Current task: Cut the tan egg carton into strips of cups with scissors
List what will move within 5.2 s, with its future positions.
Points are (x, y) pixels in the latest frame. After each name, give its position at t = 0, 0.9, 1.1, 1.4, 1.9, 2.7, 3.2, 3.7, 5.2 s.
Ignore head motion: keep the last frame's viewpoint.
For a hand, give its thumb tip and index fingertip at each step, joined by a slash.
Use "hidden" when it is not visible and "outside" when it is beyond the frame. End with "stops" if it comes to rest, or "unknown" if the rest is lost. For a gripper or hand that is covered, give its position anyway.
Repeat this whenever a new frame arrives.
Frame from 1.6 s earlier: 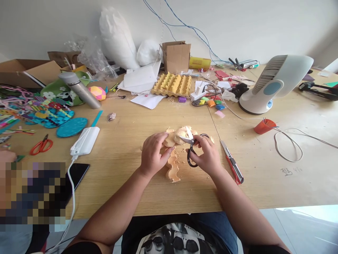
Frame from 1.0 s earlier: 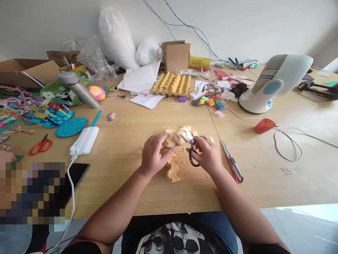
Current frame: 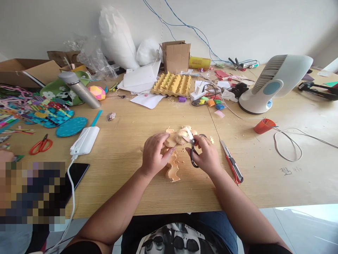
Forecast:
black-handled scissors: (192, 145) (200, 142) (202, 141) (203, 141) (204, 139) (190, 151) (188, 154) (190, 151) (194, 147)
right hand: (187, 147)/(190, 140) (189, 143)/(192, 140) (190, 143)/(193, 139) (191, 145)/(194, 139) (194, 139)/(195, 136) (182, 152)/(183, 145) (179, 156)/(181, 146) (182, 150)/(181, 145) (190, 146)/(185, 143)

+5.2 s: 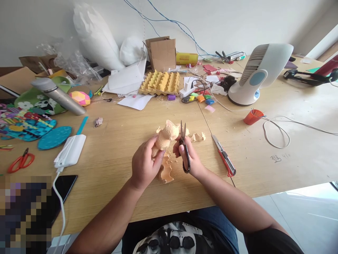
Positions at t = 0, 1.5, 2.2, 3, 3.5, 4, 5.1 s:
tan egg carton strip: (166, 135) (168, 138) (165, 140) (158, 137) (162, 136) stops
black-handled scissors: (184, 145) (189, 139) (190, 141) (182, 144) stops
left hand: (163, 149)/(158, 135) (163, 150)/(161, 135) (162, 148)/(162, 131) (154, 144)/(152, 128) (158, 145)/(155, 131) (159, 145)/(156, 133) (156, 143)/(153, 132)
right hand: (179, 145)/(175, 142) (181, 139)/(182, 137) (176, 146)/(183, 139) (175, 148)/(177, 140) (176, 146)/(179, 136) (177, 143)/(181, 139) (177, 144)/(182, 140)

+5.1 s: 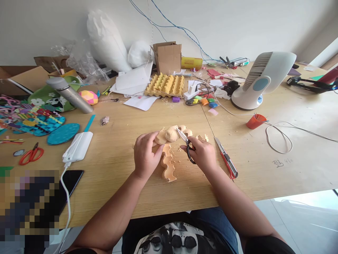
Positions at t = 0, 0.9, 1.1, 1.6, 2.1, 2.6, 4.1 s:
black-handled scissors: (188, 144) (193, 143) (193, 144) (194, 142) (187, 146) (187, 152) (197, 142)
left hand: (161, 143)/(159, 132) (160, 144)/(162, 130) (165, 147)/(166, 135) (168, 147)/(165, 133) (163, 145)/(155, 132) (169, 150)/(164, 137) (169, 149)/(165, 135)
right hand: (181, 144)/(186, 141) (184, 145)/(183, 141) (179, 149)/(184, 143) (181, 145)/(185, 139) (183, 148)/(177, 145) (182, 157)/(177, 151) (188, 143)/(187, 139)

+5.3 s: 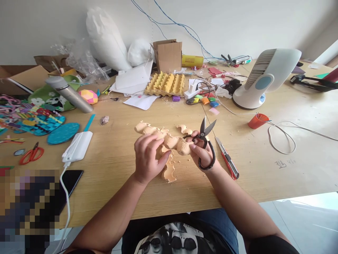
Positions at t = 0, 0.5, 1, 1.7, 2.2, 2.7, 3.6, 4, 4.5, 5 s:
tan egg carton strip: (163, 137) (156, 126) (148, 119) (157, 124) (158, 123) (158, 123) (152, 122) (154, 124) (157, 125) (161, 126)
black-handled scissors: (203, 140) (190, 150) (180, 150) (178, 152) (179, 150) (180, 150) (182, 148) (182, 149) (184, 146) (183, 146)
left hand: (168, 150)/(165, 142) (162, 142)/(166, 136) (157, 143)/(157, 131) (158, 144)/(164, 136) (157, 145)/(164, 136) (159, 147)/(165, 136) (154, 142)/(160, 134) (155, 142)/(163, 136) (156, 144)/(164, 138) (161, 146)/(167, 136)
right hand: (191, 145)/(192, 136) (177, 157)/(179, 149) (175, 155)/(175, 144) (175, 158)/(174, 148) (177, 155)/(174, 145) (179, 152)/(176, 144) (178, 149)/(180, 144) stops

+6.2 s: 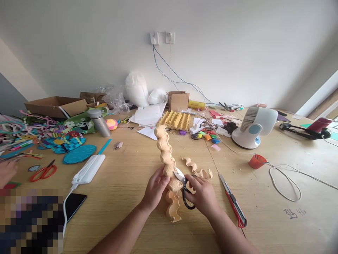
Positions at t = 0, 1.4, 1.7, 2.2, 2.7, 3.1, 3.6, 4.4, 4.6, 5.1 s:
tan egg carton strip: (167, 157) (165, 158) (164, 157) (159, 155) (159, 156) (160, 156) (157, 157) (158, 157) (158, 158) (160, 156)
left hand: (170, 175)/(172, 164) (166, 170)/(171, 165) (167, 171)/(168, 164) stops

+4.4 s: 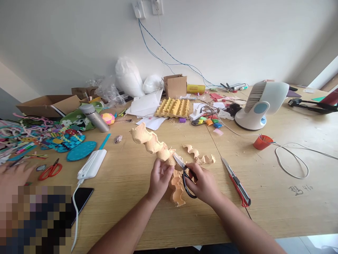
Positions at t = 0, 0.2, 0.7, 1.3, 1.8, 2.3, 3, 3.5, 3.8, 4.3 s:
tan egg carton strip: (157, 147) (157, 148) (159, 146) (161, 143) (159, 145) (159, 145) (167, 150) (169, 152) (173, 155) (174, 156)
left hand: (173, 165)/(169, 156) (173, 165)/(169, 155) (171, 164)/(168, 155) (171, 164)/(167, 155) (173, 166)/(168, 157) (173, 166)/(168, 158) (166, 161)/(170, 155) (165, 161)/(172, 156) (166, 162)/(176, 160) (168, 164)/(178, 159)
right hand: (187, 177)/(185, 169) (187, 177)/(185, 169) (188, 174)/(187, 168) (186, 176)/(185, 169) (187, 178)/(184, 171) (187, 177)/(185, 171) (188, 172)/(188, 166) (190, 173)/(187, 165) (190, 171)/(188, 163) (189, 170)/(188, 162)

